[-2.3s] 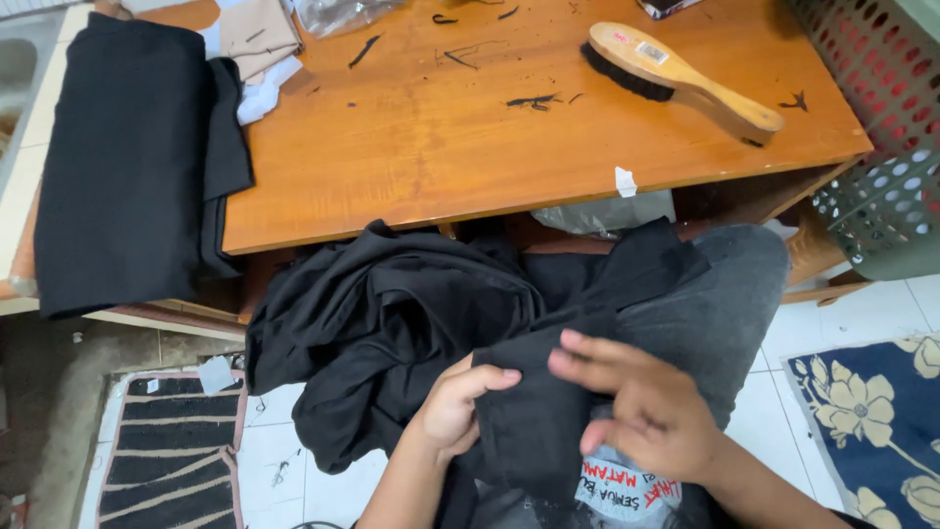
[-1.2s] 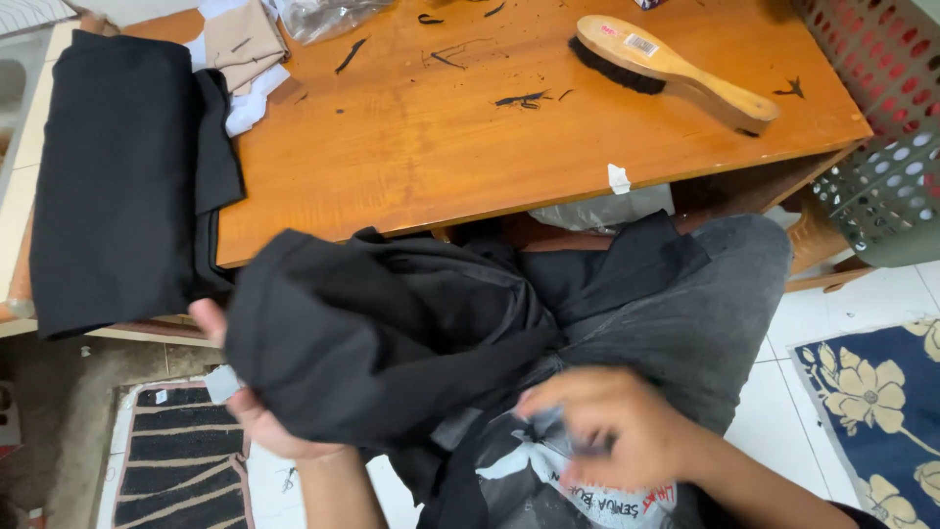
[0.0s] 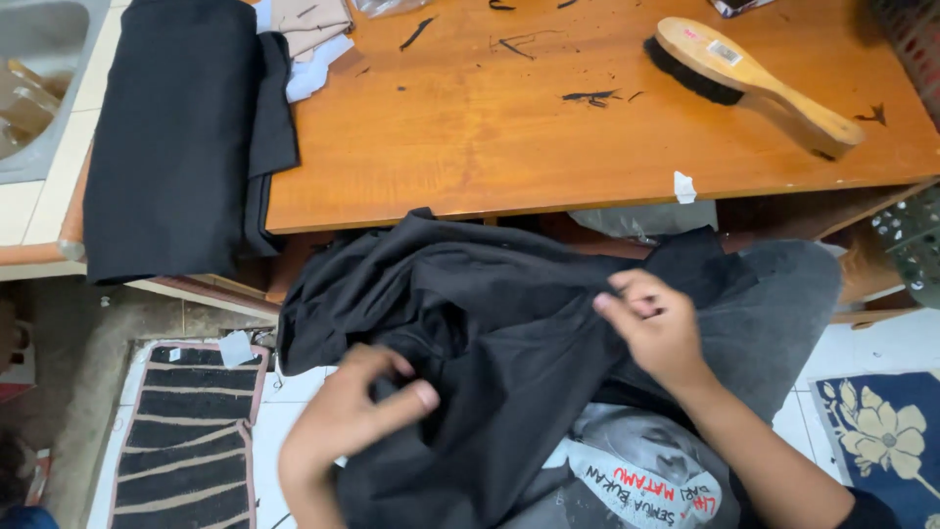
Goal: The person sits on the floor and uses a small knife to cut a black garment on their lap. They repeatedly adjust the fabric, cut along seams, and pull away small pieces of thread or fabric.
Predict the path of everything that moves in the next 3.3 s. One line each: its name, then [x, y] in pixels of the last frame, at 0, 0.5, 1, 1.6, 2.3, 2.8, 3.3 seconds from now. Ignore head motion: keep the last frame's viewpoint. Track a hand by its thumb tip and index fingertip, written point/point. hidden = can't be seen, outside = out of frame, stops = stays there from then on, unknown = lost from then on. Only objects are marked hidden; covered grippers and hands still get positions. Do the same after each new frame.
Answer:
black trousers: [470, 338] [487, 336] [508, 311] [506, 328] [539, 301] [500, 325] [434, 375]
left hand: [418, 395]/[409, 376] [639, 416]/[660, 367] [448, 310]/[424, 280] [377, 330]/[372, 326] [428, 211]/[351, 110] [212, 390]/[249, 322] outside/[19, 490]
right hand: [598, 306]/[641, 319] [756, 450]/[792, 437] unknown

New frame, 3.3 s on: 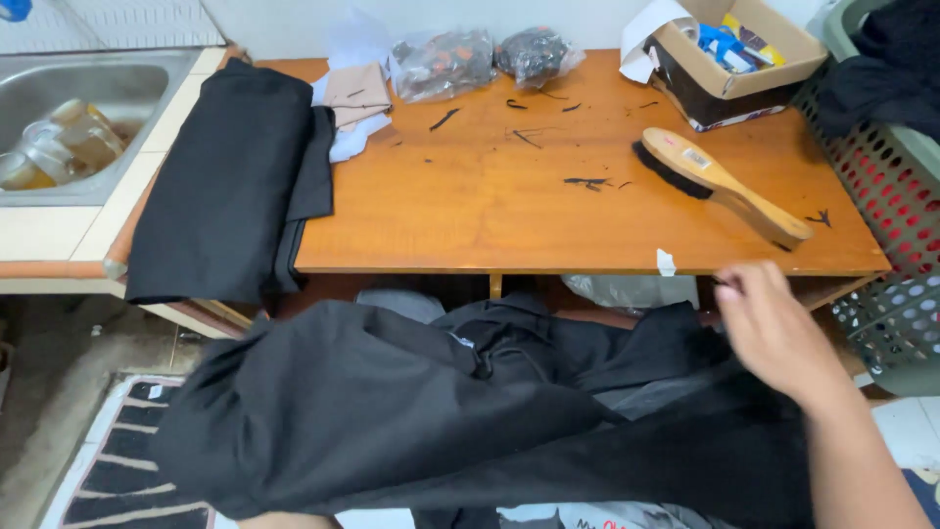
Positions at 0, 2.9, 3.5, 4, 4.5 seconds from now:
black trousers: [441, 411] [402, 419] [503, 408] [517, 384] [522, 397]
right hand: [736, 289]/[732, 283] [473, 363]/[474, 357] [561, 384]/[556, 396] [600, 385]/[575, 377] [546, 394]/[543, 360]

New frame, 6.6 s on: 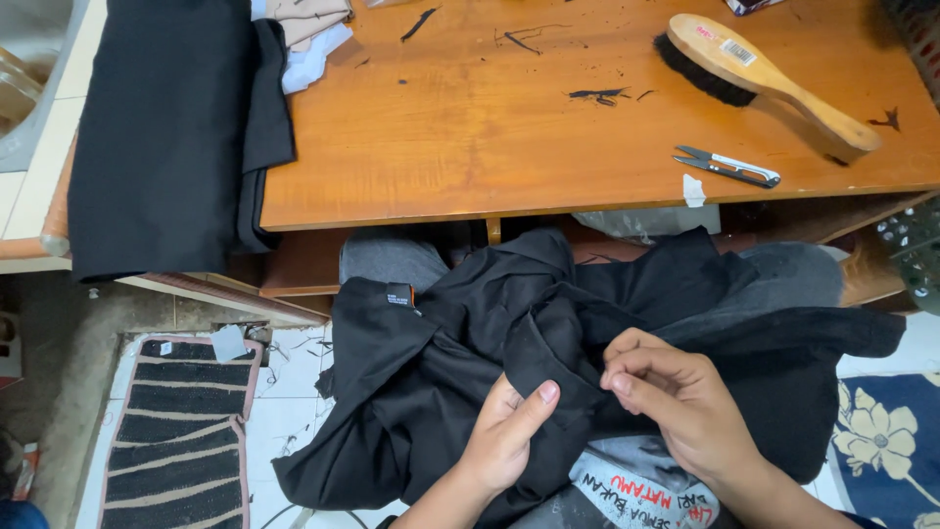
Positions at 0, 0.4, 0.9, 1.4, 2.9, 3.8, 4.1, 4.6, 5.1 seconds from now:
black trousers: [536, 353] [538, 352] [540, 353] [540, 345] [544, 339] [536, 376] [527, 381] stops
left hand: [549, 387]/[562, 379] [547, 387]/[564, 369] [546, 428]/[564, 373] [560, 394]/[580, 362] [590, 399]/[574, 359] [489, 339]/[454, 288] [435, 348]/[403, 317] [373, 318]/[388, 313] [260, 364]/[272, 362]
right hand: [611, 379]/[602, 388] [592, 394]/[593, 391] [568, 428]/[577, 388] [609, 372]/[599, 385] [632, 364]/[628, 380] [604, 408]/[607, 397] [622, 432]/[625, 428] [592, 417]/[574, 404] [612, 404]/[598, 392]

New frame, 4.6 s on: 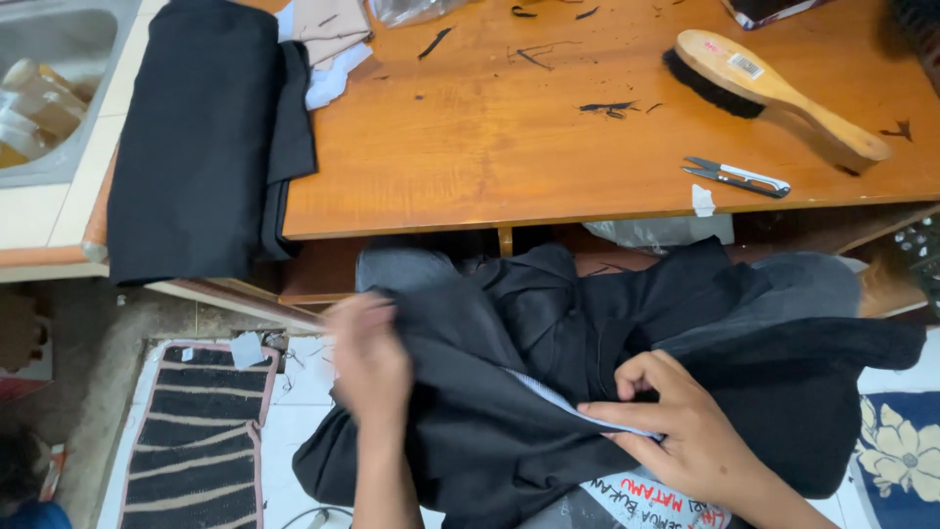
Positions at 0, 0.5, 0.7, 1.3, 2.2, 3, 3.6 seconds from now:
black trousers: [536, 382] [531, 380] [529, 380] [501, 396] [531, 361] [534, 376] [522, 380]
left hand: [388, 323]/[402, 318] [282, 364]/[293, 363] [288, 360]/[307, 358] [322, 369]/[343, 371] [542, 395]/[546, 395] [441, 358]/[410, 301] [458, 372]/[449, 410]
right hand: [602, 421]/[585, 407] [622, 407]/[607, 395] [627, 406]/[604, 405] [512, 390]/[507, 391] [557, 395]/[547, 414] [534, 450]/[529, 437] [582, 389]/[548, 343]

